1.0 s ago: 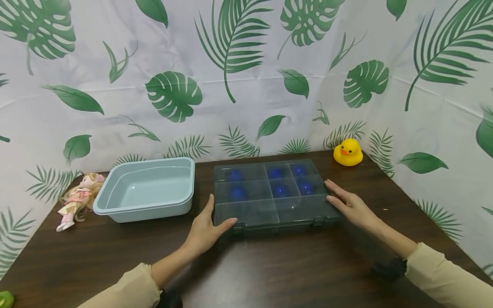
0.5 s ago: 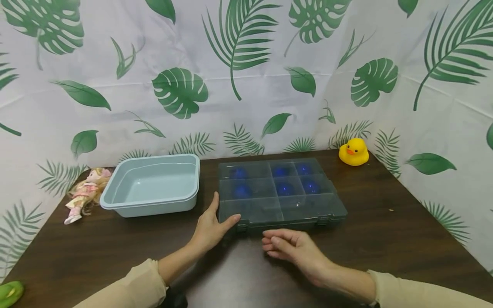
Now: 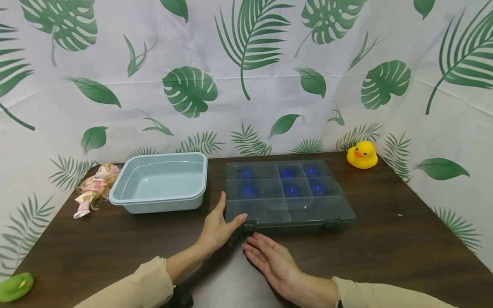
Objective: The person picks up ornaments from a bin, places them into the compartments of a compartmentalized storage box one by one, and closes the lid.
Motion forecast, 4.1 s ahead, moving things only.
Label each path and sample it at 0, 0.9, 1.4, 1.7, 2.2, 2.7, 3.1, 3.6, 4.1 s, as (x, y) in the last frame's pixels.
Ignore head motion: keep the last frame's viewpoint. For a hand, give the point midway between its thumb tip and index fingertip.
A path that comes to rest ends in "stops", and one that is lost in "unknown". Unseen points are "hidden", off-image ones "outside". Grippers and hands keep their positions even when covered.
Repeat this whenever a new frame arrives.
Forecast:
left hand: (237, 203) (236, 203) (237, 204) (242, 190) (330, 204) (335, 213) stops
right hand: (259, 237) (253, 238) (249, 231) (267, 241) (327, 237) (340, 233) stops

